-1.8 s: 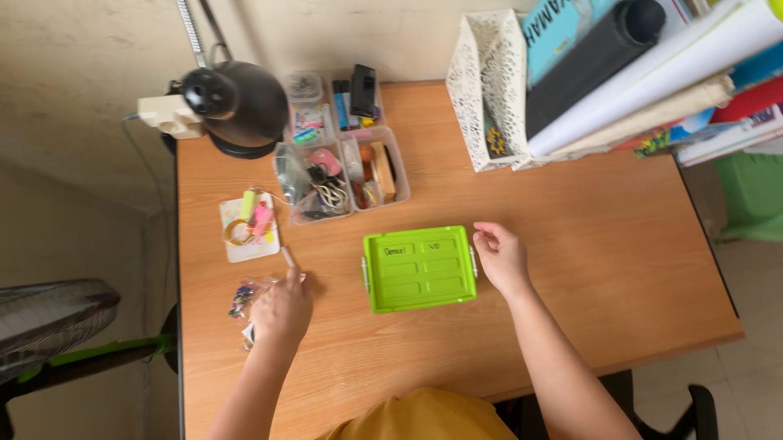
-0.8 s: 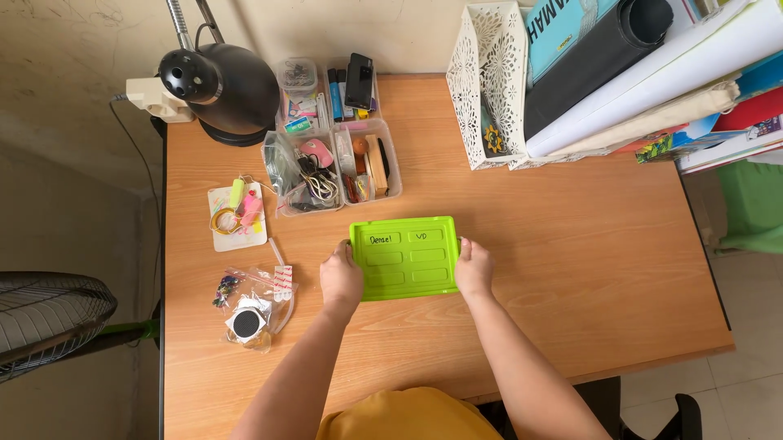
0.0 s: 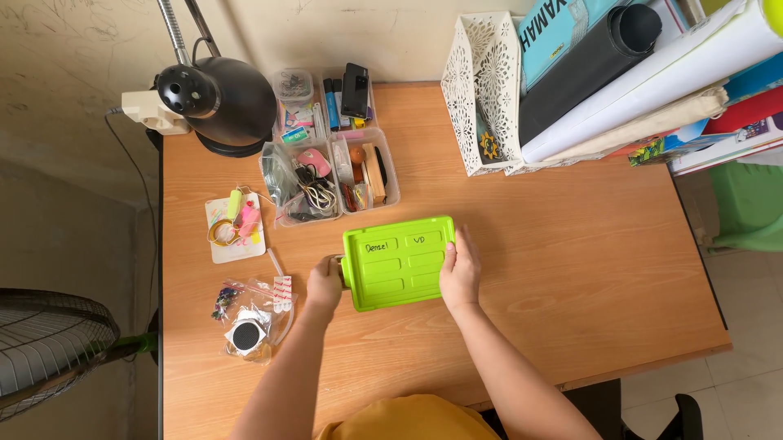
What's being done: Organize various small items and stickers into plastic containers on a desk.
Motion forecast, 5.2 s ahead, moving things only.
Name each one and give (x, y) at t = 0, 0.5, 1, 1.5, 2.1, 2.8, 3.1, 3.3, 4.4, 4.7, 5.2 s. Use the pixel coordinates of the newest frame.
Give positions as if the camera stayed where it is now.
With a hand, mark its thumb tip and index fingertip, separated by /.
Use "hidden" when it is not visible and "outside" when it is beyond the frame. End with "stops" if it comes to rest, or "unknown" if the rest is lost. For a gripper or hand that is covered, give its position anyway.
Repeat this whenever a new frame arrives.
green plastic lid: (399, 263) (477, 227) (454, 222) stops
clear plastic box with latches: (394, 265) (374, 265) stops
bunch of chalkboard label clips with stars: hidden (391, 261) (391, 261) (374, 262) (371, 264) (466, 199) (462, 214) (453, 220) (408, 228) stops
bunch of cloud-shaped chalkboard label clips: hidden (363, 273) (363, 273) (363, 273) (363, 273) (363, 273) (363, 273) (363, 273) (367, 268) (372, 270) (368, 247)
left hand: (333, 260)/(341, 258) (305, 261)/(302, 247) (358, 292)/(360, 236) (350, 294)/(357, 238) (350, 284)/(367, 239) (459, 222)/(450, 192) (456, 223)/(454, 186) (415, 199)/(417, 195) (356, 295)/(366, 252) (362, 290)/(371, 251) (372, 269)/(372, 230)
right hand: (450, 245)/(456, 228) (510, 254)/(510, 253) (414, 246)/(413, 222) (391, 284)/(375, 235) (385, 285)/(375, 233) (463, 218)/(470, 202) (467, 225)/(476, 205) (479, 234)/(482, 204) (391, 285)/(379, 246) (387, 291)/(383, 247) (373, 273)/(380, 236)

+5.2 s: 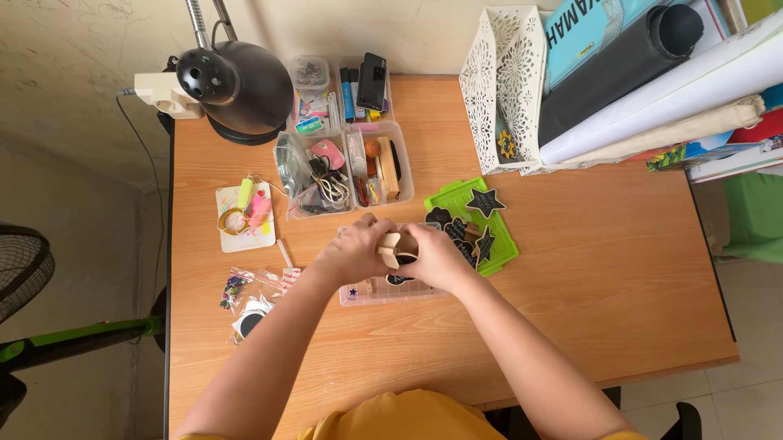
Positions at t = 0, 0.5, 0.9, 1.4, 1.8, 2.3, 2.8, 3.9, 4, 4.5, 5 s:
bunch of cloud-shaped chalkboard label clips: (396, 253) (414, 221) (409, 229) (399, 236) (377, 238) (348, 210) (336, 213) (390, 250) (387, 249) (395, 262) (394, 260)
tiny dark blue star: (352, 292) (352, 292) (352, 292) (352, 292) (352, 292) (339, 298) (364, 274) (296, 237) (301, 244) (321, 241) (321, 241)
left hand: (392, 272)/(393, 231) (417, 237)/(414, 185) (409, 228)/(404, 189) (391, 232)/(388, 209) (366, 234)/(363, 211) (335, 205)/(329, 182) (321, 209)/(315, 186) (378, 289)/(381, 270) (373, 287)/(379, 267) (348, 253)/(355, 238) (363, 253)/(372, 236)
right hand: (393, 275)/(401, 238) (421, 229)/(422, 200) (416, 228)/(413, 206) (398, 233)/(401, 208) (426, 214)/(411, 211) (345, 293)/(348, 283) (366, 284)/(369, 281) (309, 237)/(299, 236) (307, 239)/(299, 233) (426, 254)/(420, 243) (408, 271)/(408, 260)

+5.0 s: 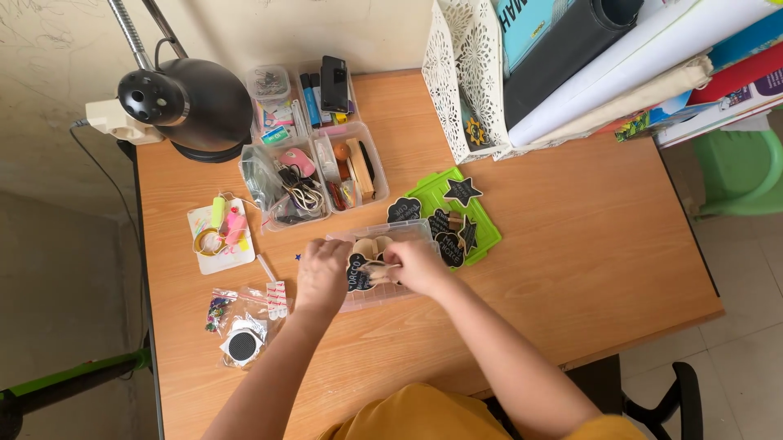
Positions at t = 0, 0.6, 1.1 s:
left hand: (341, 262)/(348, 244) (352, 241)/(355, 240) (350, 262)/(342, 237)
right hand: (389, 274)/(387, 263) (411, 252)/(408, 246) (396, 251)/(375, 249)

